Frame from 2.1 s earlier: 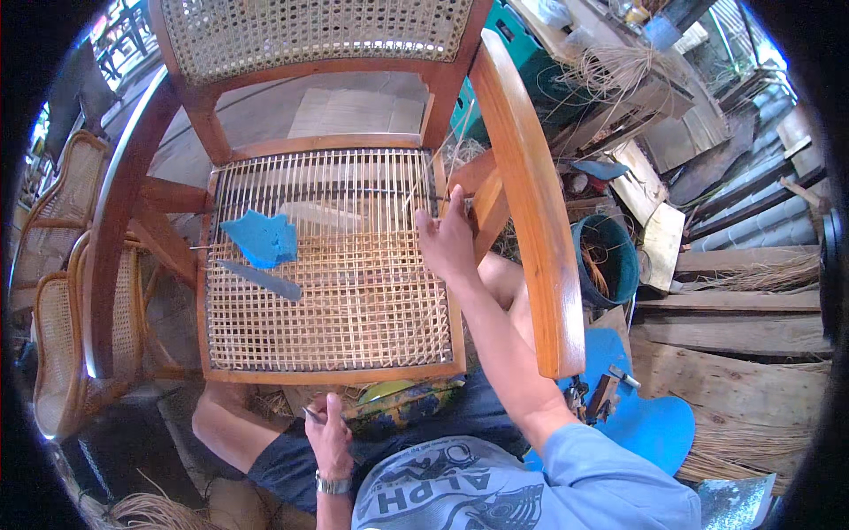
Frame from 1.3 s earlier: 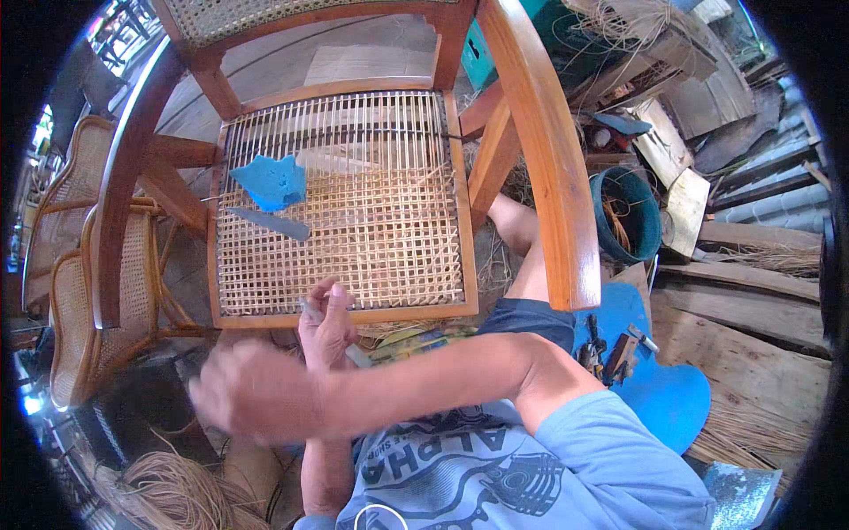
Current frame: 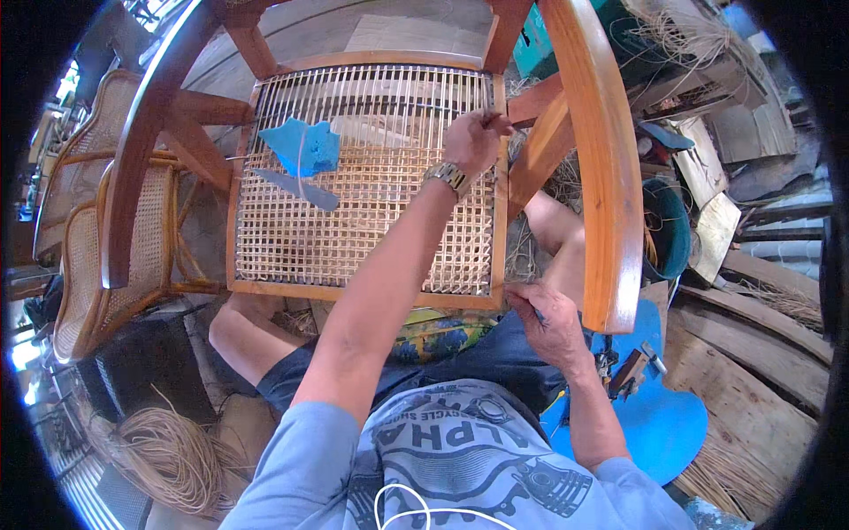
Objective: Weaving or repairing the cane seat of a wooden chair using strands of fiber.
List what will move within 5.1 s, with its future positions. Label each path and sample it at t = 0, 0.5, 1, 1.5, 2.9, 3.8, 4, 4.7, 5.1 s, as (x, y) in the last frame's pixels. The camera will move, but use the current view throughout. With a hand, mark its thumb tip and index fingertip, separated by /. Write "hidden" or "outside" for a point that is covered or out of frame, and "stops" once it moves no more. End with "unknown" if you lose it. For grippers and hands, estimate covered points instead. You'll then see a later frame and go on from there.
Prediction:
wooden armchair with cane seat: (369, 182) (369, 182) (369, 182) (369, 182) (369, 182) (369, 182) (364, 183) (366, 182) (338, 178)
long cane strand: (464, 143) (362, 200) (374, 198) (302, 192) (422, 90) (339, 179) (352, 177) (387, 159) (367, 189)
flat metal weaving tool: hidden (228, 286) (241, 330) hidden (440, 160) (245, 213) (217, 225) hidden hidden
left hand: (500, 115)/(505, 121) (251, 262)/(252, 254) (218, 292)/(226, 284) (452, 159)/(443, 139) (468, 119)/(473, 130) (194, 228)/(201, 231) (219, 223)/(218, 228) (230, 239)/(243, 245) (244, 271)/(256, 276)
right hand: (518, 301)/(515, 291) (497, 262)/(496, 251) (460, 177)/(462, 142) (556, 278)/(570, 248) (575, 285)/(580, 267) (628, 266)/(583, 240) (687, 289)/(610, 241) (669, 209)/(619, 185) (676, 196)/(604, 145)

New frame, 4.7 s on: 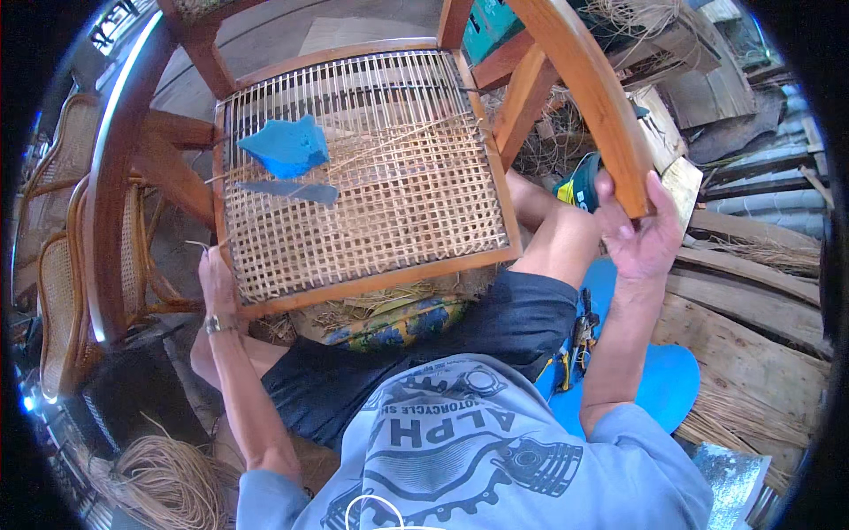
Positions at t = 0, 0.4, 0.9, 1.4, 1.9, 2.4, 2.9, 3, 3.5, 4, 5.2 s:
wooden armchair with cane seat: (361, 172) (340, 176) stops
blue sponge: (287, 146) (287, 146) (268, 164) (446, 94) (448, 97) (315, 134) (383, 99) (396, 94) (452, 73) (230, 186) (249, 85)
long cane strand: (371, 150) (359, 184) (251, 234) (258, 192) (312, 211) (299, 177) (311, 187) (314, 189) (325, 199) (346, 174) (225, 260)
flat metal weaving tool: hidden hidden (184, 315) (211, 314) (203, 312) (293, 286) (277, 152) (283, 203) (256, 330) (256, 344) (220, 344)
left hand: (215, 250)/(228, 254) (234, 282)/(247, 285) (187, 286)/(199, 279) (160, 281)/(170, 276) (170, 300)/(186, 294) (278, 223)/(293, 211) (302, 132)/(311, 132) (272, 158)/(281, 152) (229, 294)/(239, 284) (231, 310)/(237, 299) (177, 314)/(177, 301)
right hand: (658, 175)/(614, 158) (662, 164)/(595, 124) (290, 174)/(272, 131) (437, 104)/(482, 61) (456, 123)/(441, 89) (316, 144)/(322, 128) unknown

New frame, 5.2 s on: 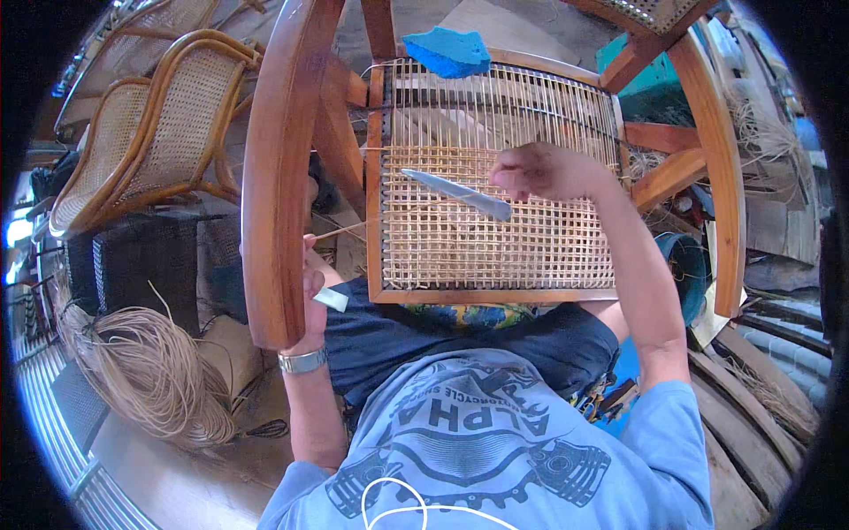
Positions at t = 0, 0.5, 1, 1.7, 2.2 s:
long cane strand: (378, 219) (636, 165) (650, 179) (660, 188) (643, 278)
flat metal weaving tool: (326, 297) (401, 267) (475, 240) (465, 243) (465, 243)
left hand: (295, 250)/(290, 233) (377, 225)/(368, 216) (490, 248)/(484, 215) (438, 214)/(436, 187) (403, 188)/(405, 171)
right hand: (497, 179)/(497, 174) (645, 64)/(640, 71) unknown

